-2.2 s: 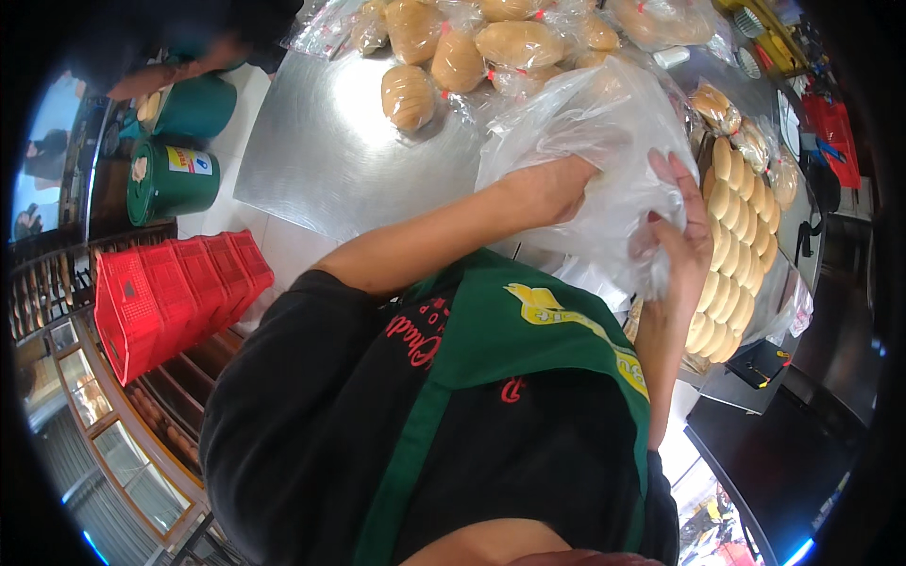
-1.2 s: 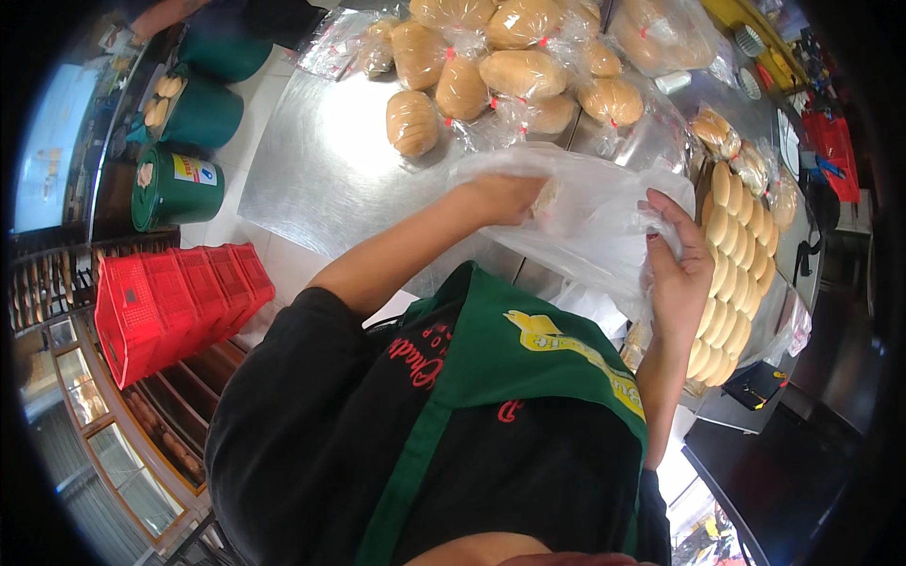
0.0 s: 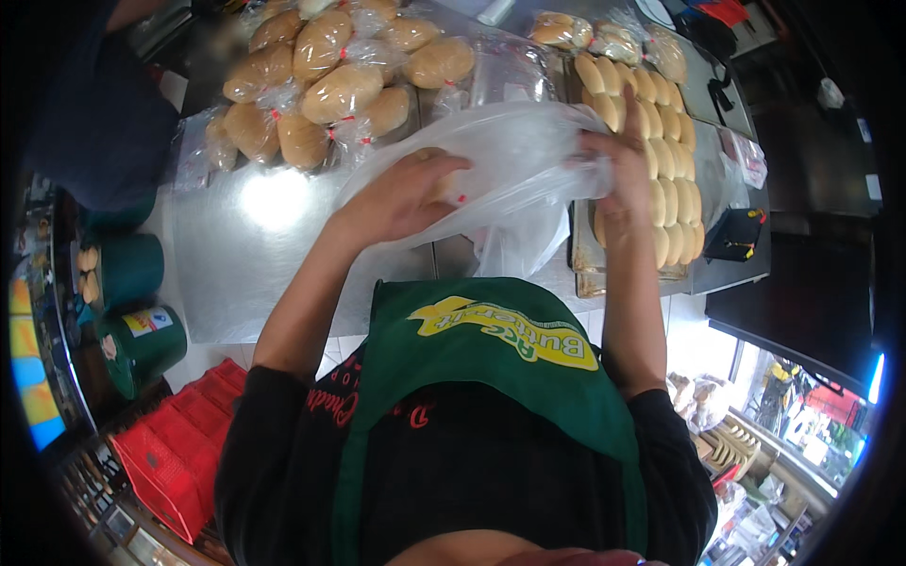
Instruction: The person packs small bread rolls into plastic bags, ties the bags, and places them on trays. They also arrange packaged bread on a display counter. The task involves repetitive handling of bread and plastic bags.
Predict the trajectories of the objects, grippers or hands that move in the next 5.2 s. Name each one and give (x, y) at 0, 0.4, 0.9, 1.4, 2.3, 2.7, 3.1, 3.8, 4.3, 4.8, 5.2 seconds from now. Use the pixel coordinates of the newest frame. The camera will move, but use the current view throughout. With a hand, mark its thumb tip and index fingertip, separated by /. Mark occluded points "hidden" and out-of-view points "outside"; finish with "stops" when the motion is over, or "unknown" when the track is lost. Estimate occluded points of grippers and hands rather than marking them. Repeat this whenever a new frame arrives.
white translucent plastic carrier bag: (488, 167) (448, 190) (435, 224) (411, 188) (399, 214) (411, 202) (422, 214) (421, 230) (450, 220) (401, 211) (411, 201)
wrapped bread roll: hidden (399, 224) hidden hidden (328, 245) hidden hidden hidden hidden hidden hidden
wrapped bread roll: (446, 184) (436, 180) hidden hidden (362, 200) (374, 196) (384, 193) (376, 237) (355, 219) (336, 202) hidden
wrapped bread roll: (343, 92) (352, 88) (386, 153) (358, 189) (381, 231) (397, 221) (408, 213) (406, 230) (394, 213) (384, 199) (377, 189)
wrapped bread roll: (302, 139) (302, 139) (302, 139) (302, 139) (233, 193) (459, 223) (444, 233) (442, 196) (431, 187) (421, 180) (413, 174)
wrapped bread roll: (382, 112) (382, 112) (382, 112) (382, 112) (382, 112) (382, 112) (388, 109) (274, 163) (507, 223) (419, 194) (437, 207)
left hand: (446, 201)/(465, 164) (367, 109)/(347, 63) (373, 175)/(377, 125) (425, 202)/(440, 172) (216, 188)/(241, 155) (444, 227)/(452, 201) (387, 135)/(372, 95) (251, 192)/(270, 165) (491, 246)/(500, 210) (330, 222)/(322, 180) (368, 192)/(375, 167)
right hand: (579, 143)/(603, 101) (555, 178)/(532, 126) (489, 203)/(474, 112) (472, 198)/(462, 101) (510, 223)/(486, 136) (507, 219)/(486, 138) (550, 252)/(515, 224) (549, 208)/(536, 131) (576, 226)/(561, 162) (536, 224)/(519, 152) (529, 215)/(508, 152)

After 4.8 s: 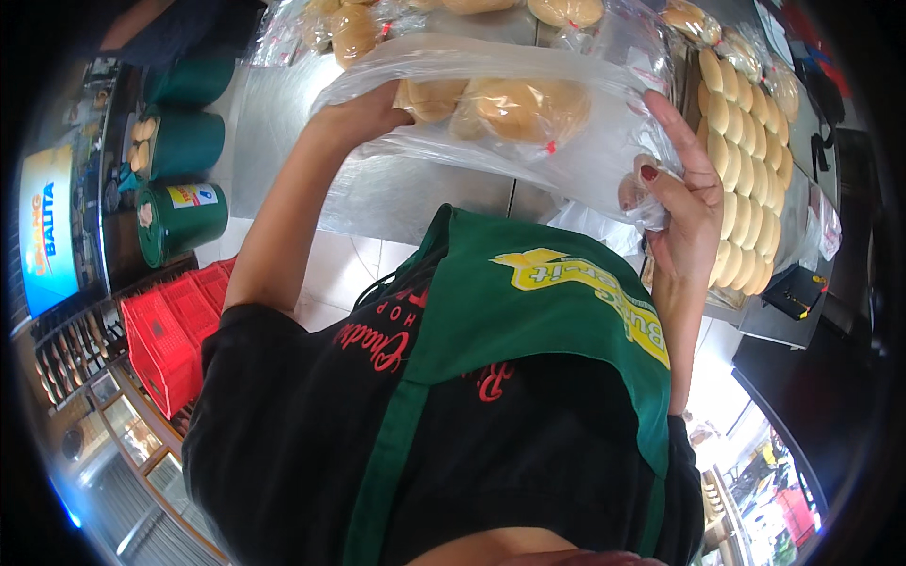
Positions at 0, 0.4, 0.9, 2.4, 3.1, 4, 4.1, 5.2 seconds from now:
white translucent plastic carrier bag: (503, 120) (514, 116) (500, 104) (491, 112) (530, 128) (504, 135) (504, 133) (485, 107)
wrapped bread roll: (527, 109) (538, 130) (528, 93) hidden hidden hidden hidden (481, 53)
left hand: (418, 116)/(420, 74) (467, 99)/(480, 77) (526, 107)/(528, 82) (415, 41)/(424, 32) (446, 82)/(462, 60) (473, 100)/(460, 78) (477, 102)/(465, 80) (504, 158)/(506, 153)
right hand: (647, 176)/(647, 98) (637, 168)/(632, 98) (636, 148)/(633, 71) (434, 102)/(434, 95) (608, 135)/(630, 106) (637, 174)/(638, 138) (647, 175)/(647, 133) (560, 172)/(544, 146)

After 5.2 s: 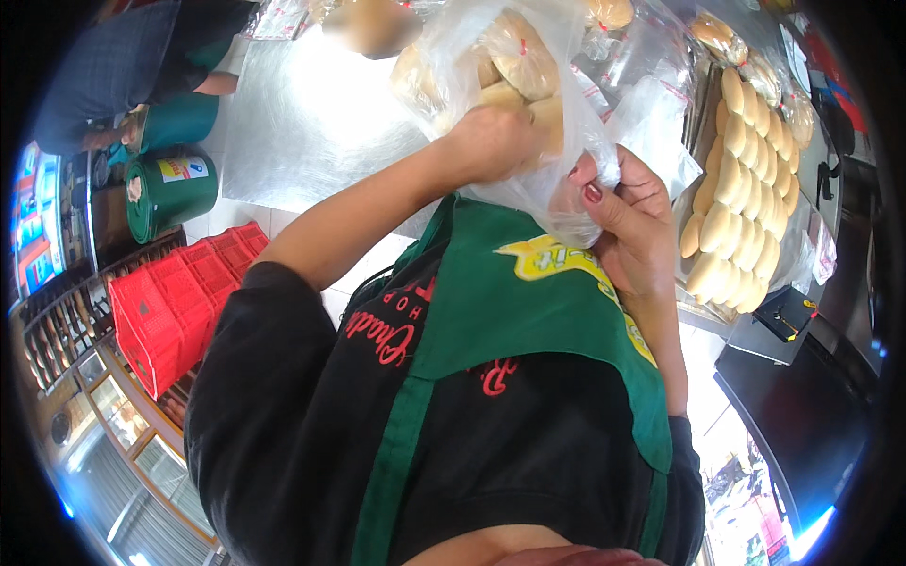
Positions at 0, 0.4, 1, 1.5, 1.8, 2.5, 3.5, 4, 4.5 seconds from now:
white translucent plastic carrier bag: (510, 106) (524, 101) (505, 75) (512, 77) (503, 64) (519, 76) (510, 130) (485, 106) (502, 99)
wrapped bread roll: (520, 54) (520, 41) (522, 30) (523, 23) (524, 19) hidden hidden hidden (508, 68)
left hand: (518, 157)/(520, 152) (473, 146)/(487, 133) (466, 85)/(468, 66) (467, 97)/(480, 63) (400, 60)/(390, 54) (510, 34)/(521, 32) (526, 185)/(525, 173) (433, 147)/(460, 75) (432, 100)/(413, 27)
right hand: (593, 198)/(580, 167) (640, 166)/(626, 125) (540, 102)/(510, 63) (502, 125)/(495, 108) (481, 79)/(469, 50) (459, 116)/(441, 94) (459, 258)/(470, 257) (589, 134)/(611, 124) (710, 88)/(695, 67)

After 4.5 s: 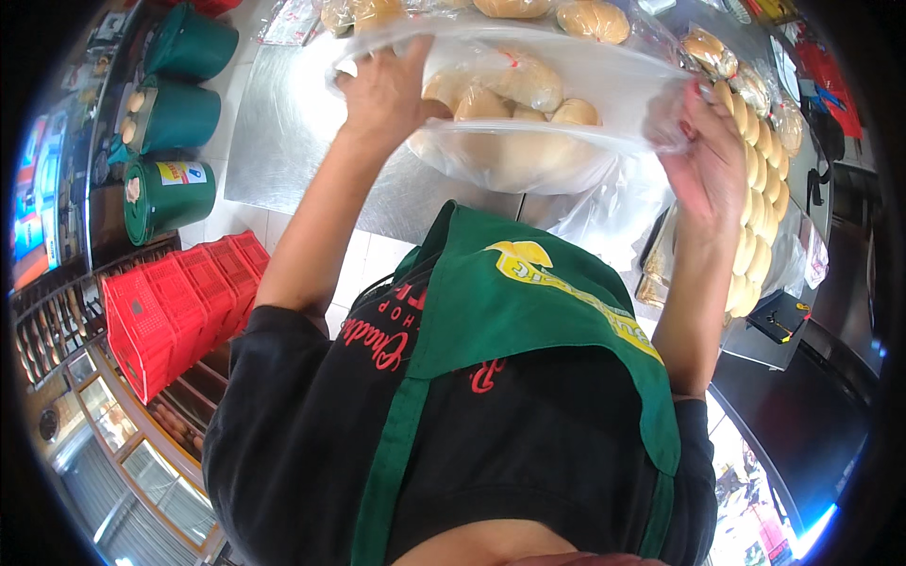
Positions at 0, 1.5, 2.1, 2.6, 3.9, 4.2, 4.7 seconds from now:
white translucent plastic carrier bag: (510, 106) (495, 82) (514, 86) (515, 95) (481, 80) (479, 77) (508, 99)
wrapped bread roll: (517, 78) (485, 51) (505, 52) hidden (483, 61) (484, 59) (485, 68)
wrapped bread roll: (378, 14) hidden (408, 22) (397, 2) (448, 87) (442, 87) (450, 92)
left hand: (441, 108)/(426, 37) (358, 120)/(426, 22) (429, 39)/(375, 17) (342, 18)/outside (519, 133)/(538, 71) (502, 136)/(520, 85) (456, 113)/(451, 59)
right hand: (701, 95)/(687, 76) (728, 132)/(688, 87) (724, 167)/(674, 98) (731, 127)/(656, 36) (724, 133)/(611, 12) (732, 149)/(619, 19) (724, 147)/(611, 13)

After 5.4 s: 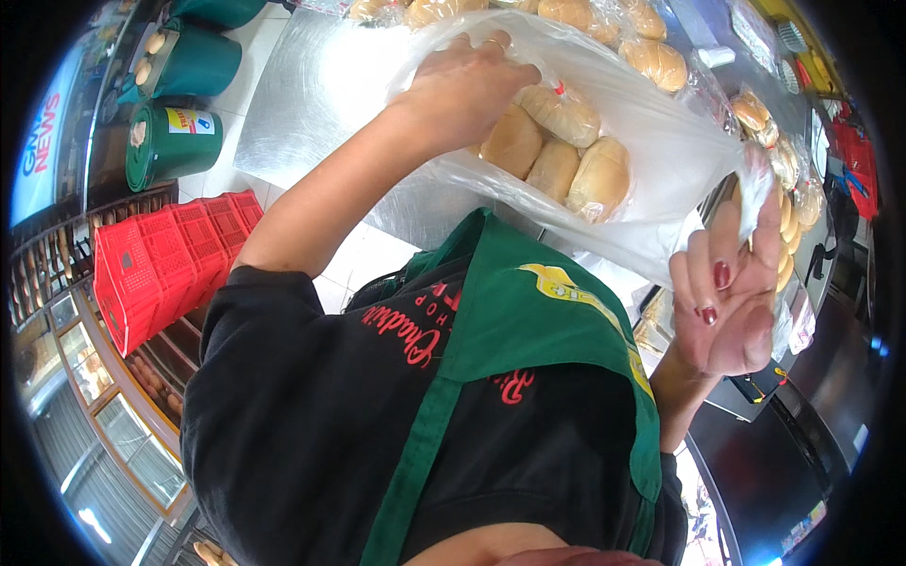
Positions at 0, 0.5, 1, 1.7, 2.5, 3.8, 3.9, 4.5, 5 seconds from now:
white translucent plastic carrier bag: (566, 141) (568, 160) (577, 151) (565, 143) (616, 158) (563, 183) (572, 186) (597, 171) (613, 185)
wrapped bread roll: (561, 112) (568, 121) (567, 113) (580, 133) (636, 139) hidden hidden hidden hidden
wrapped bread roll: (498, 100) (499, 92) (484, 90) (464, 87) (517, 108) (478, 137) (483, 137) (521, 125) (533, 151)
wrapped bread roll: (446, 8) (446, 8) (446, 8) (493, 117) (593, 143) (514, 164) (522, 163) (592, 150) (603, 209)
wrapped bread roll: outside outside outside outside outside (579, 178) (582, 185) (584, 179) (594, 156)
wrapped bread roll: outside outside outside outside outside outside (390, 2) (457, 54) (660, 220)
left hand: (482, 116)/(525, 82) (512, 166)/(515, 157) (483, 92)/(514, 68) (463, 51)/(444, 15) (562, 13)/outside outside outside (453, 59)/(422, 36) (628, 275)/(658, 229)
right hand: (764, 347)/(736, 149) (718, 361)/(702, 182) (754, 374)/(738, 171) (787, 416)/(773, 132) (809, 400)/(780, 164) (791, 381)/(761, 173) (784, 383)/(764, 184) (806, 357)/(760, 167) (785, 343)/(757, 178)

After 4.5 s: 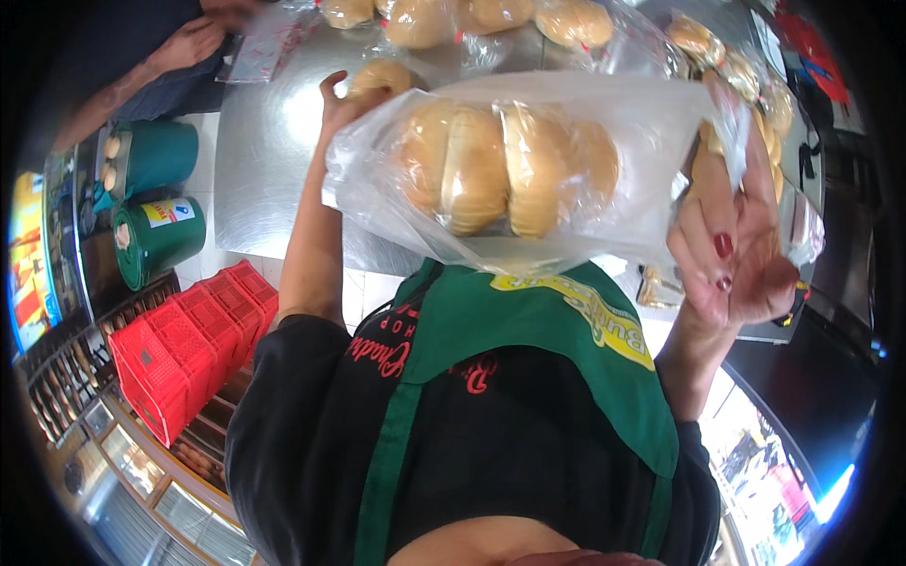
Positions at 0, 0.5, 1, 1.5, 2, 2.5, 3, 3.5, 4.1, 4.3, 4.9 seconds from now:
white translucent plastic carrier bag: (517, 170) (532, 181) (558, 220) (555, 186) (561, 188) (546, 197) (551, 199) (455, 123) (537, 211) (523, 197) (532, 168)
wrapped bread roll: (426, 153) (438, 179) (468, 204) (461, 196) (474, 164) (455, 200) hidden hidden hidden hidden hidden
wrapped bread roll: (474, 167) (508, 247) (565, 248) (546, 225) (541, 222) (520, 237) (506, 220) hidden hidden hidden hidden
wrapped bread roll: (535, 167) (538, 140) (550, 192) (547, 160) (547, 175) (550, 180) (565, 153) hidden hidden hidden hidden
wrapped bread roll: (382, 82) (618, 190) (656, 263) (654, 240) (646, 234) (636, 243) (629, 234) hidden hidden hidden hidden
wrapped bread roll: hidden (473, 72) (481, 47) (365, 34) (569, 123) (564, 142) (543, 218) hidden hidden hidden hidden
left hand: (379, 89)/(346, 76) (602, 252)/(617, 196) (468, 73)/(480, 22) (341, 69)/(346, 27) (578, 117)/(602, 90) (506, 123)/(520, 89) (415, 91)/(456, 89) (761, 264)/(812, 152) (542, 198)/(575, 135) (549, 238)/(585, 177) (475, 151)/(487, 146)
right hand: (804, 299)/(699, 95) (775, 289)/(698, 109) (774, 367)/(723, 202) (787, 242)/(741, 124) (754, 228)/(704, 140) (745, 273)/(709, 172) (734, 175)/(724, 139) outside (550, 176)/(535, 165) (571, 142)/(553, 155) (609, 159)/(611, 133)

